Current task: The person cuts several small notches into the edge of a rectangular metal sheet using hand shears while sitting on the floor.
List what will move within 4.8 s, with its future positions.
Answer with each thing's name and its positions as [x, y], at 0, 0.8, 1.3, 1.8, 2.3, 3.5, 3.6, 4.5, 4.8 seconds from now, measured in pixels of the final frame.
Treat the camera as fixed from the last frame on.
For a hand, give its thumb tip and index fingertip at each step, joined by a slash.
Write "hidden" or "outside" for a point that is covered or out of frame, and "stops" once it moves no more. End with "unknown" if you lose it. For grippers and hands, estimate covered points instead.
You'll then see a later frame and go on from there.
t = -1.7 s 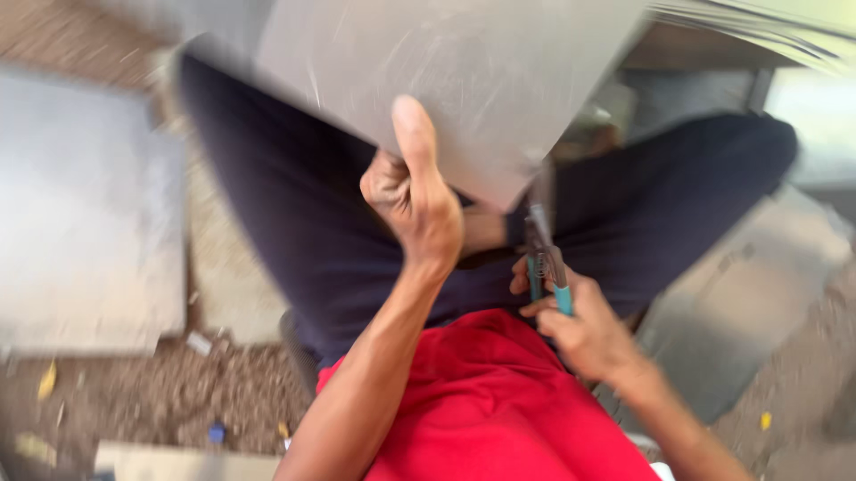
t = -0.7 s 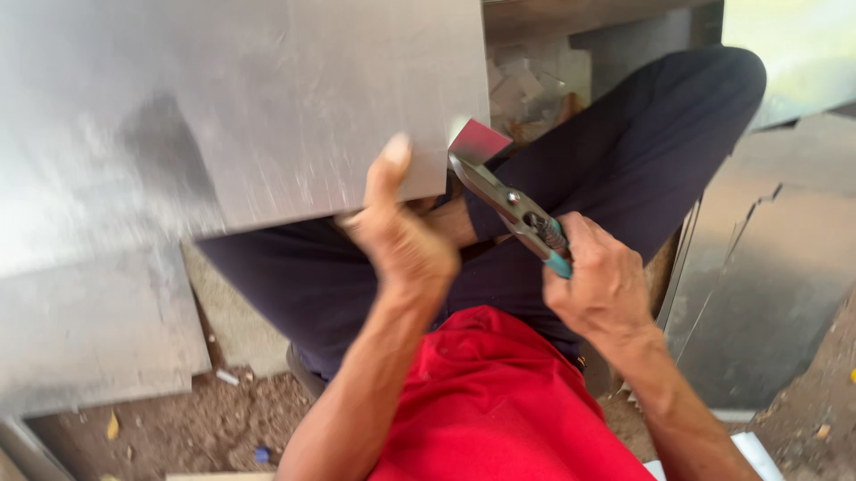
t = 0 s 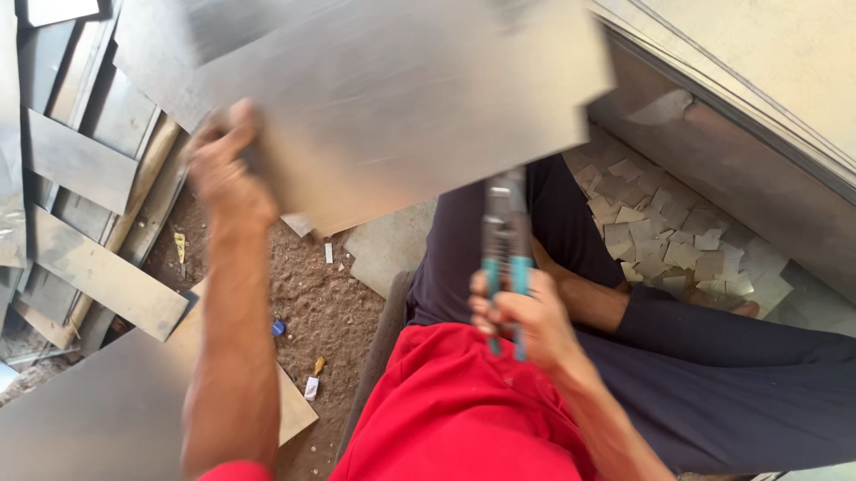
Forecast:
teal-handled metal shears: [506, 247] [592, 260] [614, 272] [604, 229] [604, 242] [672, 286] [671, 289] [625, 271] [597, 222]
plain grey metal sheet: [401, 94] [360, 85] stops
metal sheet with blue edge stripe: [762, 67] outside [799, 80] [741, 95] [742, 109] [615, 96] [618, 89] [766, 105] [742, 102]
left hand: [252, 119]/[222, 101] [682, 2]/outside [600, 130]/[604, 126] [584, 133]/[593, 131] [616, 72]/[593, 110] [708, 212]/[712, 208] [705, 209]/[708, 205] [575, 129]/[581, 123] [583, 123]/[586, 121]
right hand: [502, 313]/[483, 298] [572, 325]/[561, 316] [589, 345]/[579, 318] [569, 293]/[565, 254] [575, 297]/[570, 300] [617, 324]/[613, 316] [623, 325]/[619, 318] [595, 340]/[585, 311] [559, 286]/[558, 245]

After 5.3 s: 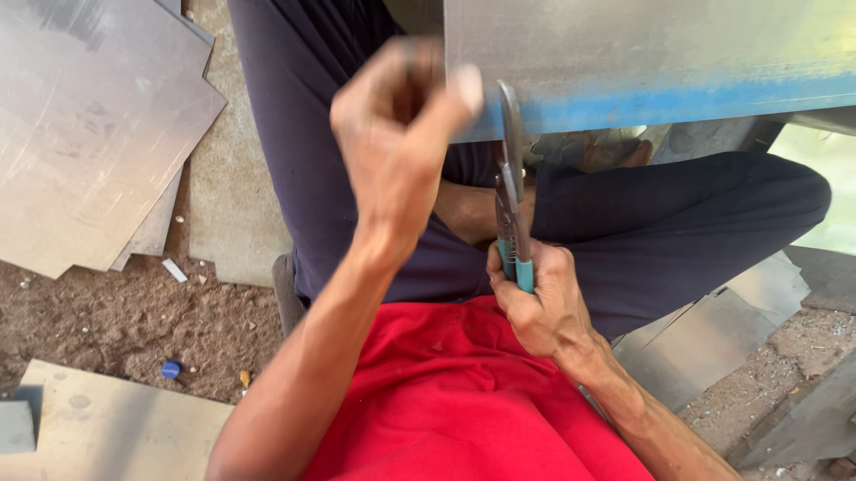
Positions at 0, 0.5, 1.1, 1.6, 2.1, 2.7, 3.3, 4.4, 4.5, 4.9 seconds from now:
teal-handled metal shears: [511, 194] [595, 253] [612, 227] [621, 256] [584, 251] [519, 199] [527, 191] [613, 225] [603, 223] [621, 259]
metal sheet with blue edge stripe: [649, 47] outside [548, 23] outside outside [660, 8] [677, 30] [536, 24] [539, 25] [501, 12]
left hand: [464, 73]/[456, 99] [581, 119]/[559, 138] [660, 150]/[654, 143] [687, 158]/[664, 137] [290, 50]/[273, 25] [467, 119]/[472, 106] outside/[466, 40] [647, 152]/[641, 141] [649, 153]/[645, 142] [697, 157]/[663, 131]
right hand: [502, 276]/[497, 277] [568, 331]/[548, 274] [577, 305]/[561, 279] [596, 314]/[586, 309] [564, 312]/[552, 308] [515, 300]/[486, 242] [523, 277]/[522, 280] [580, 296]/[569, 283] [569, 287]/[559, 282] [597, 310]/[593, 300]

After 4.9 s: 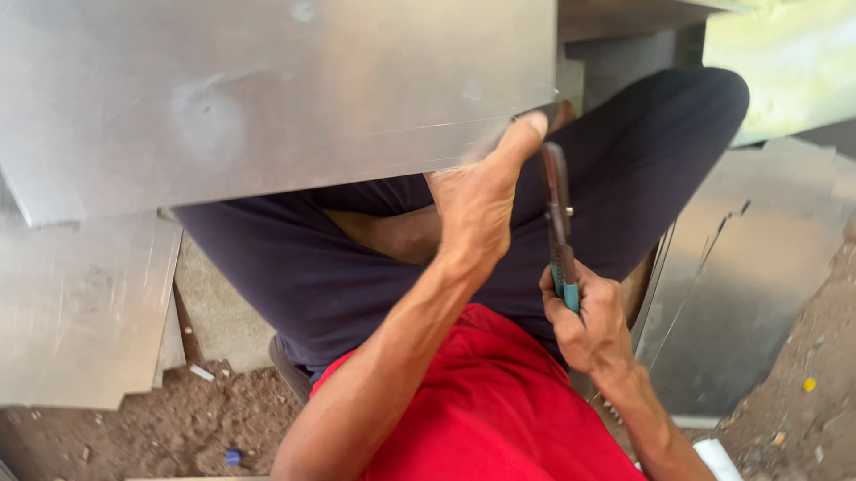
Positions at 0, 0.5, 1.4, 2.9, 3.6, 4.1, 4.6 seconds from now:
teal-handled metal shears: [560, 227] [490, 223] [423, 189] [544, 182] [465, 189] [348, 279] [438, 242]
metal sheet with blue edge stripe: [274, 80] [347, 72] [273, 79] [343, 76] [111, 102] outside outside
left hand: [537, 117]/[504, 101] [297, 171]/[286, 144] [310, 149]/[316, 145] [517, 125]/[516, 110] [170, 150]/[205, 158] outside [381, 184]/[441, 221]
right hand: [552, 287]/[548, 278] [510, 300]/[494, 284] [441, 276]/[441, 280] [521, 255]/[518, 253] [472, 264]/[455, 252] [402, 322]/[393, 320] [474, 335]/[484, 309]

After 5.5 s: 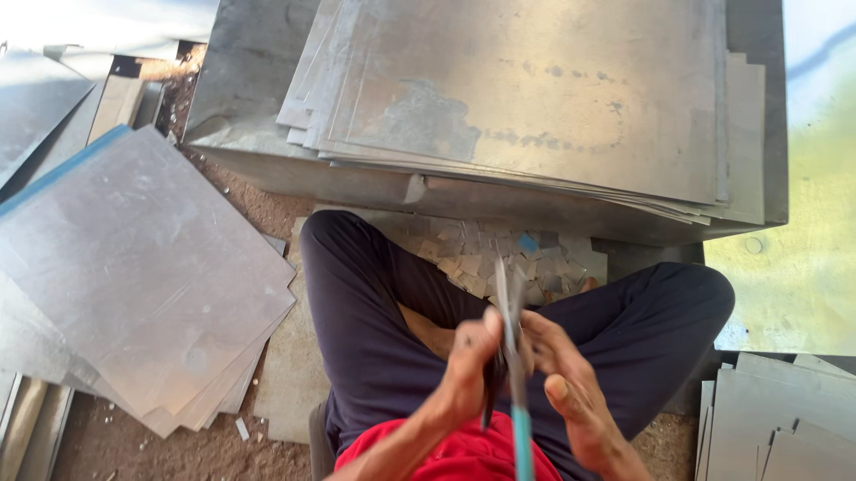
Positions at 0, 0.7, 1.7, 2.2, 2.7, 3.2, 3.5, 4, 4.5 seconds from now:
teal-handled metal shears: [512, 354] [495, 349] [565, 333] [498, 336] [482, 316] [498, 324] [551, 342] [538, 323] [538, 320]
metal sheet with grey stain: [535, 80] [535, 80] [549, 129] [475, 156] [460, 186] [476, 196] [405, 189] [416, 205] [415, 209]
left hand: [490, 314]/[518, 370] [525, 301]/[521, 278] [421, 237]/[396, 219] [422, 260]/[425, 251] [417, 262]/[422, 256] [431, 196]/[428, 234] [472, 247]/[460, 273] [513, 264]/[516, 258] [512, 264]/[512, 256]
right hand: [550, 379]/[521, 333] [499, 377]/[496, 369] [553, 388]/[546, 356] [511, 412]/[487, 367] [480, 387]/[471, 356] [502, 390]/[499, 386] [539, 410]/[520, 366] [518, 387]/[513, 345] [525, 380]/[523, 372]

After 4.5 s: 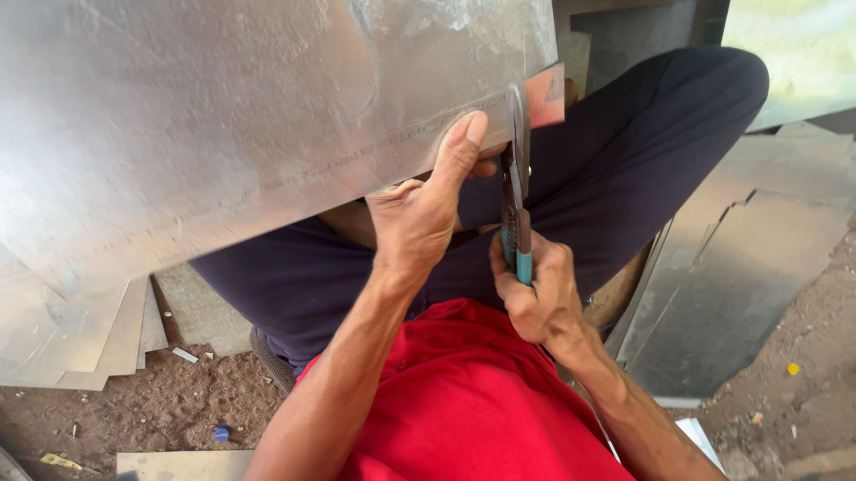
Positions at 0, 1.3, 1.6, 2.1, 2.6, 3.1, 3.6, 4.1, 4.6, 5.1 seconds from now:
teal-handled metal shears: [516, 190] [415, 219] [412, 210] [438, 220] [530, 201] [539, 187] [599, 227] [456, 229] [414, 203] [439, 200]
metal sheet with grey stain: [261, 94] [291, 99] [269, 103] [360, 70] [301, 79] [334, 73] [265, 71] [321, 80] [253, 119] [362, 74]
left hand: [472, 134]/[469, 115] [295, 186]/[298, 170] [286, 184]/[293, 168] [212, 67]/[242, 110] [497, 118]/[498, 107] [513, 120]/[510, 105] [44, 198]/[66, 173] [308, 179]/[321, 160] [286, 189]/[287, 175] [228, 65]/[262, 117]
right hand: [512, 277]/[506, 262] [443, 330]/[413, 270] [440, 308]/[420, 277] [478, 300]/[472, 290] [513, 299]/[490, 241] [528, 272]/[518, 261] [571, 298]/[561, 285] [475, 326]/[445, 277] [450, 302]/[422, 260] [469, 287]/[467, 283]

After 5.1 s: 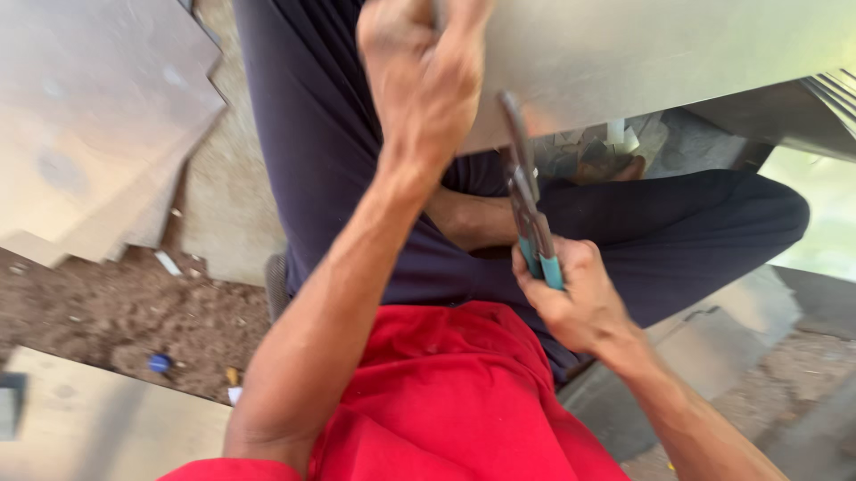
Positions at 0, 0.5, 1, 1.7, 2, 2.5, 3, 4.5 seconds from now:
teal-handled metal shears: [528, 198] [581, 218] [583, 211] [566, 247] [509, 203] [497, 177] [554, 228] [571, 233]
metal sheet with grey stain: [642, 47] [469, 27] [464, 44] [417, 9] [627, 29] [607, 22] [579, 30] outside
left hand: outside/[446, 53] [609, 126]/[606, 119] [605, 136]/[604, 125] [227, 71]/[211, 0] [443, 95]/[448, 85] [448, 93]/[454, 86] [493, 38]/[494, 99] [638, 120]/[610, 99]
right hand: [529, 286]/[525, 282] [556, 304]/[536, 247] [555, 288]/[545, 276] [551, 313]/[542, 308] [508, 299]/[480, 251] [493, 269]/[484, 256] [559, 308]/[528, 269] [558, 303]/[546, 288]

